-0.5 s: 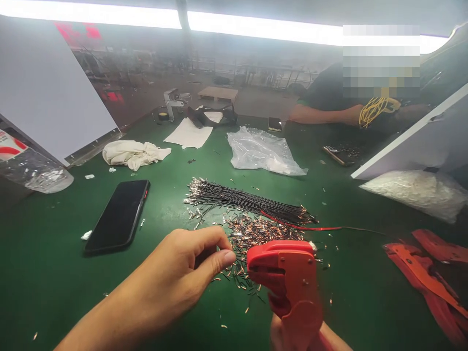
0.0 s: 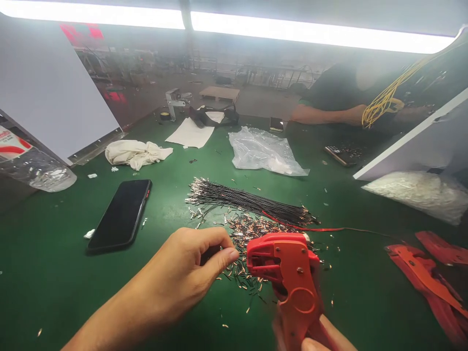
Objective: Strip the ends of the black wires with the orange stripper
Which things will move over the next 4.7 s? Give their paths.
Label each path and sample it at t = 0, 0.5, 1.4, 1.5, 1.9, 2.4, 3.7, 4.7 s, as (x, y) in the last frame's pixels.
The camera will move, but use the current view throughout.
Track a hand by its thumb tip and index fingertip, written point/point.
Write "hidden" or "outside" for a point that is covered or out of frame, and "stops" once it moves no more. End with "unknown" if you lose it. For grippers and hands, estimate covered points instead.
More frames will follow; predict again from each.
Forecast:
orange wire stripper: hidden (317, 272) (306, 261) (304, 262) (312, 265) (307, 274) (286, 273) (285, 275)
single black wire: (219, 250) (159, 250) (171, 252) (172, 246) (162, 237) (179, 248) (163, 288) (161, 330)
left hand: (250, 249)/(240, 273) (250, 260)/(243, 278) (248, 273)/(234, 288) (246, 270)/(236, 286) (230, 244)/(227, 257) (254, 258)/(249, 276) (256, 281)/(245, 303) (266, 283)/(258, 314)

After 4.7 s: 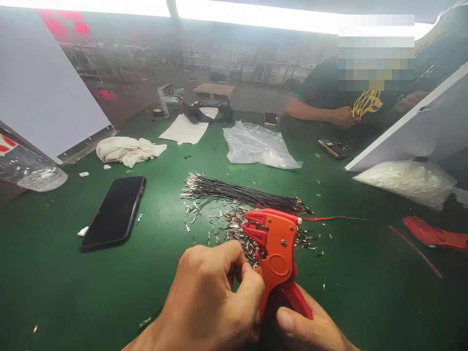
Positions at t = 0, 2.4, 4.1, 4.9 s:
orange wire stripper: (278, 261) hidden hidden (298, 248)
single black wire: (155, 315) (212, 247) (159, 217) (173, 231)
left hand: (259, 268)/(251, 297) (228, 244)/(230, 264) (234, 235)/(234, 250) (248, 252)/(242, 275)

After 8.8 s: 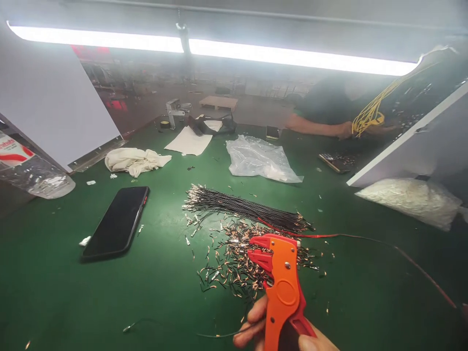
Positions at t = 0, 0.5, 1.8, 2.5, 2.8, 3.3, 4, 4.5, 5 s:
orange wire stripper: hidden hidden (294, 280) (295, 288) (295, 290) (284, 288) (284, 296) (282, 291) (281, 292)
single black wire: hidden hidden hidden (159, 285) (163, 282) (223, 302) (226, 292) (229, 302) (230, 307)

